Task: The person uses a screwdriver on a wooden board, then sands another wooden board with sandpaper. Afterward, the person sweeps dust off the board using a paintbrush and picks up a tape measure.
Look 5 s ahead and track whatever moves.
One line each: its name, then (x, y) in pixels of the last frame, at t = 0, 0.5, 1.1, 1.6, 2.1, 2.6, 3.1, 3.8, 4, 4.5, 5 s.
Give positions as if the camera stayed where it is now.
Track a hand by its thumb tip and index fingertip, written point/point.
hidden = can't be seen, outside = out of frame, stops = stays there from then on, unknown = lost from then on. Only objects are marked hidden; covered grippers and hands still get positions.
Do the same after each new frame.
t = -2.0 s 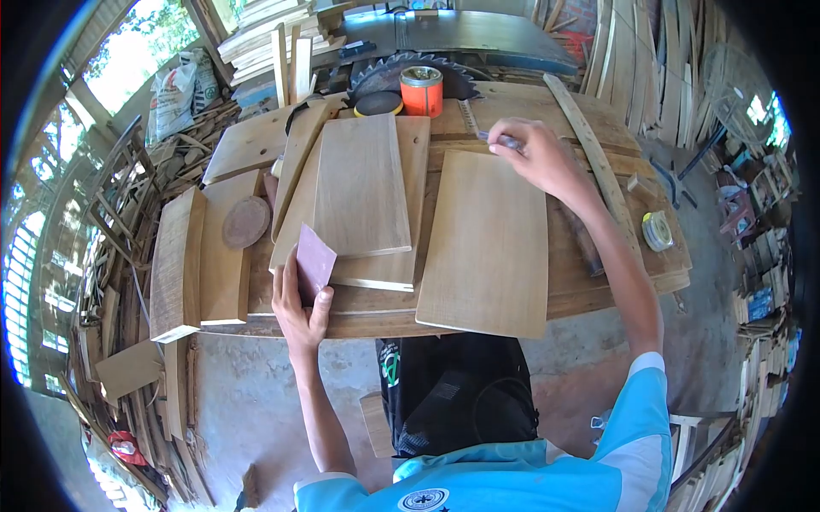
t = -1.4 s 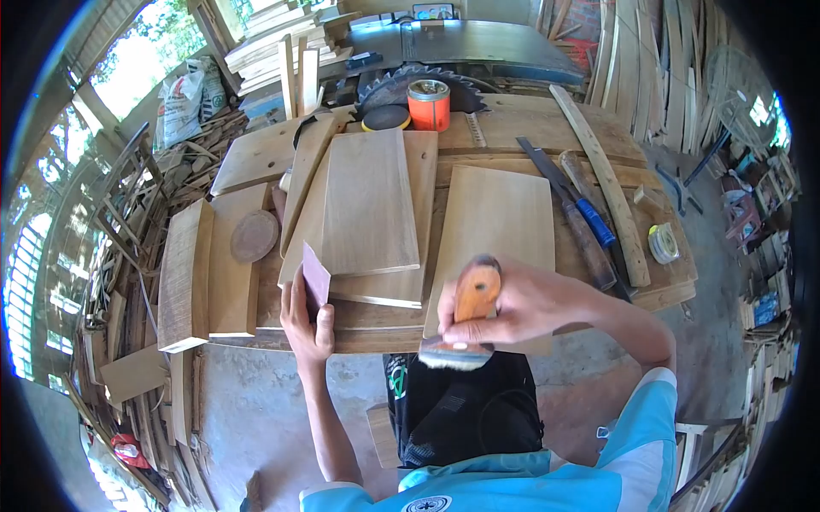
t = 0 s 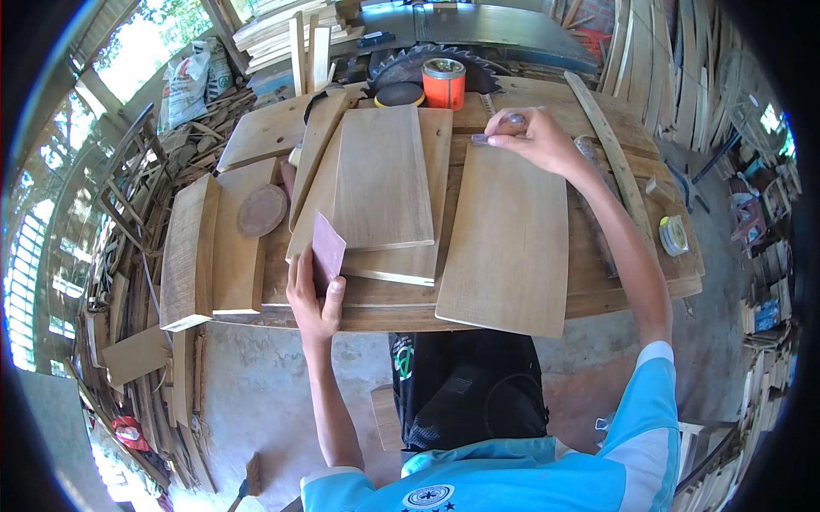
wooden-handled paintbrush: (500, 132) (483, 202) (474, 273) (501, 279) (505, 302) (599, 300) (507, 258) (521, 233) (585, 251) (611, 214) (477, 172)
left hand: (346, 277)/(312, 241) (348, 276)/(312, 241) (350, 276)/(314, 242) (350, 274)/(312, 243) (351, 273)/(312, 241) (347, 270)/(314, 243) (351, 273)/(312, 244) (354, 274)/(312, 244) (354, 274)/(315, 243) (344, 265)/(306, 248) (343, 259)/(303, 246)
right hand: (493, 141)/(494, 137) (480, 218)/(479, 214) (465, 261)/(465, 245) (483, 245)/(502, 198) (517, 293)/(539, 272) (602, 280)/(614, 269) (478, 239)/(492, 217) (570, 200)/(576, 191) (629, 235)/(637, 226) (596, 181)/(598, 174) (470, 144)/(490, 138)

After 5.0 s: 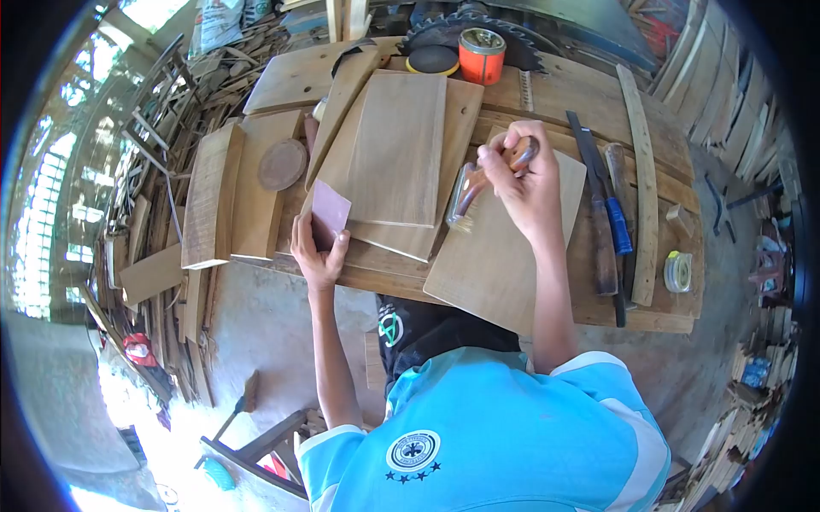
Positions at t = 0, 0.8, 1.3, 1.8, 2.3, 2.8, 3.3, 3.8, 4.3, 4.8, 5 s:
wooden-handled paintbrush: (479, 182) (599, 197) (521, 144) (621, 184) (496, 120) (586, 162) (567, 157) (567, 157) (555, 138) (571, 112) (560, 104)
purple sandpaper: (328, 212) (323, 217) (324, 215) (323, 213) (307, 209) (349, 170) (345, 182) stops
yellow and clear tape measure: (678, 271) (678, 271) (678, 271) (678, 271) (678, 271) (678, 271) (682, 270) (674, 330) (594, 450) (630, 391) (618, 391)
light rectangular wooden board: (500, 237) (500, 237) (500, 237) (500, 237) (500, 237) (500, 237) (500, 237) (523, 241) (530, 249) stops
left hand: (349, 229)/(315, 210) (346, 232)/(313, 209) (344, 231)/(313, 209) (343, 231)/(313, 207) (321, 236)/(312, 205) (355, 191)/(331, 161) (488, 305)/(510, 264) (535, 310)/(542, 258) (553, 170)/(560, 149) (543, 100)/(545, 84) (527, 97)/(526, 84)
right hand: (479, 151)/(502, 148) (595, 172)/(599, 164) (554, 113)/(562, 111) (644, 148)/(651, 144) (512, 77)/(522, 75) (603, 196)/(619, 179) (667, 260)/(692, 265) (675, 327)/(682, 319) (598, 457)/(607, 444) (635, 399)/(639, 380) (632, 407)/(628, 365)

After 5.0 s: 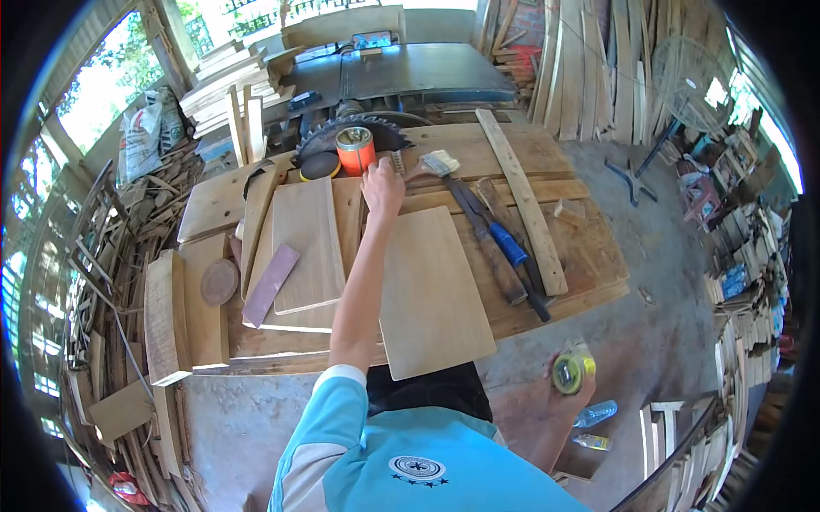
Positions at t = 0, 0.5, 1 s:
yellow and clear tape measure: (571, 370) (479, 360) (450, 409)
left hand: (398, 173)/(394, 162) (458, 365)/(463, 345) (433, 419)/(425, 402)
right hand: (591, 374)/(570, 345) (459, 391)/(483, 327) (440, 430)/(436, 371)

